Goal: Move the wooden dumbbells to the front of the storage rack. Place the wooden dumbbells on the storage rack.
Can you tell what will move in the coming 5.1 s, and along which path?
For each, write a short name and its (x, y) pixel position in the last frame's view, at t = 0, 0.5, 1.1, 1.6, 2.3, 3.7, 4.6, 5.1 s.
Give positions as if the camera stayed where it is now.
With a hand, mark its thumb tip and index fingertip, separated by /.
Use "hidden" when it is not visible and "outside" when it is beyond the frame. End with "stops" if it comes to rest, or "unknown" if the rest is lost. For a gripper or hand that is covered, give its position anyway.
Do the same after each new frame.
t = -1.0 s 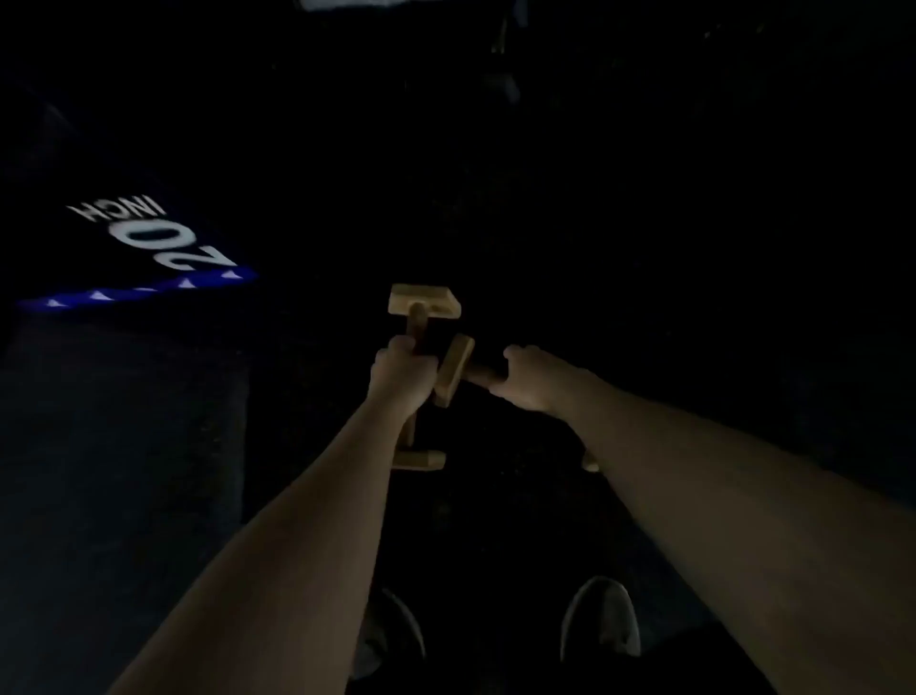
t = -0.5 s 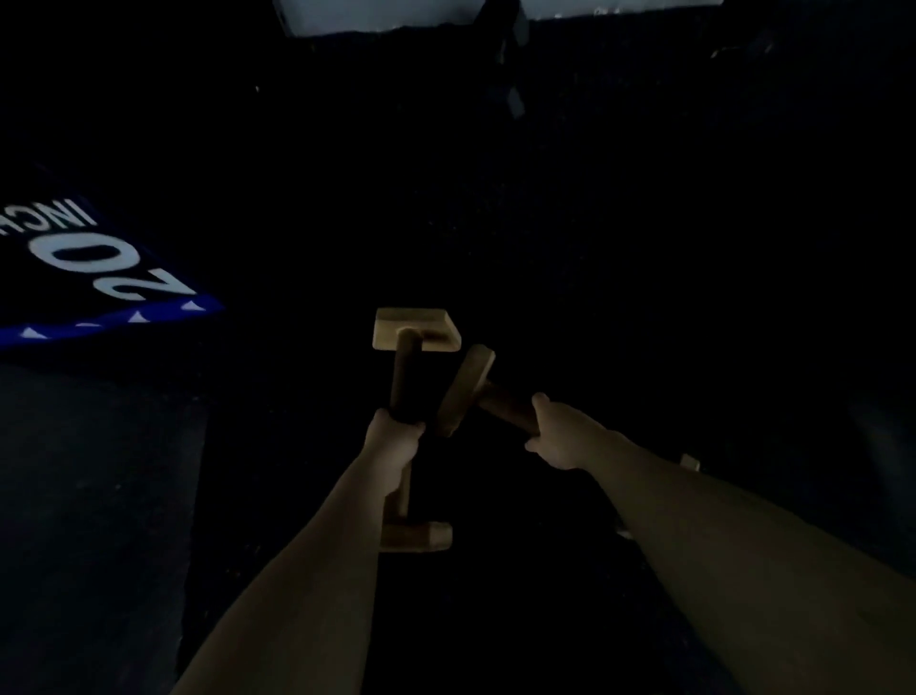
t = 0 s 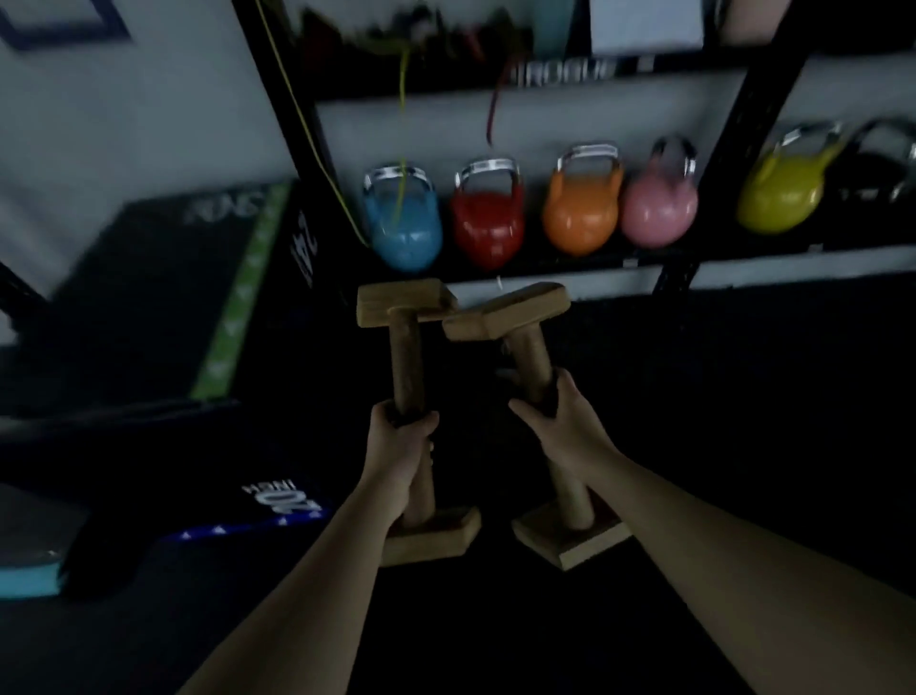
wooden dumbbell: (412, 423) outside outside outside outside outside outside outside
wooden dumbbell: (545, 418) outside outside outside outside outside outside outside
left hand: (437, 411)/(416, 402) outside outside outside outside outside outside outside
right hand: (509, 395)/(529, 377) outside outside outside outside outside outside outside

